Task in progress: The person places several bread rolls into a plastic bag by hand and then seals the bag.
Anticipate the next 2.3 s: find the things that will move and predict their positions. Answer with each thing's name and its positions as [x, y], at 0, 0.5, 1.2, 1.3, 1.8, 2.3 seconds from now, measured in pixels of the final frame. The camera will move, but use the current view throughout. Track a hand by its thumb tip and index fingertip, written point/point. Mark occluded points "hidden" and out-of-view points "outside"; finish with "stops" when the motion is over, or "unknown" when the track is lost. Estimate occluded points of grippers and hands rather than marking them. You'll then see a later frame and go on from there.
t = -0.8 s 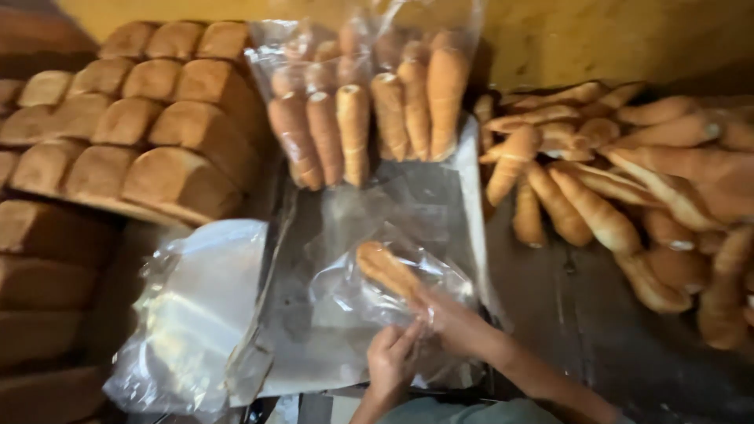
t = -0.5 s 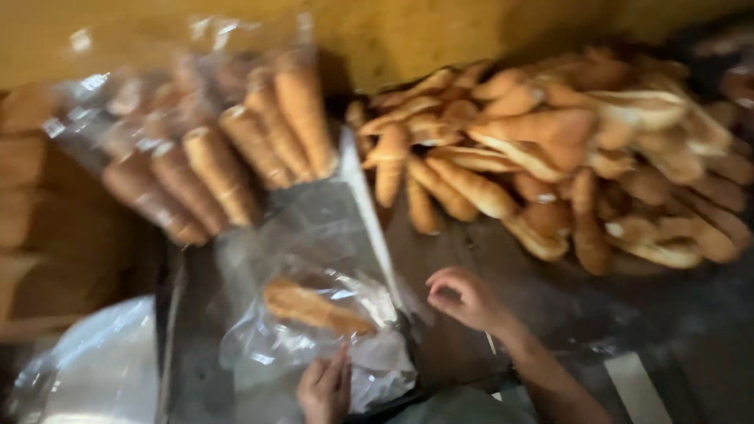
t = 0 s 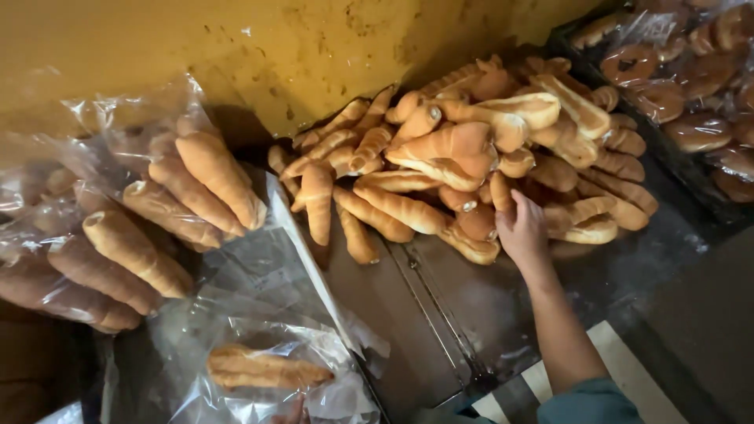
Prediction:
clear plastic bag: [269, 371] [269, 373] [252, 384] [253, 382] [256, 376] [263, 376]
long bread roll: [503, 206] [523, 215] [373, 339] [359, 343] [282, 383] [258, 409]
left hand: [306, 391]/[307, 387] [305, 401]/[304, 402] [313, 387]/[301, 372] [312, 391]/[299, 374] [306, 404]/[290, 385] [299, 419]/[280, 398]
right hand: [494, 219]/[503, 202] [530, 204]/[543, 184] [413, 321]/[414, 306] [395, 328]/[397, 310] [323, 358]/[321, 344] [326, 400]/[318, 380]

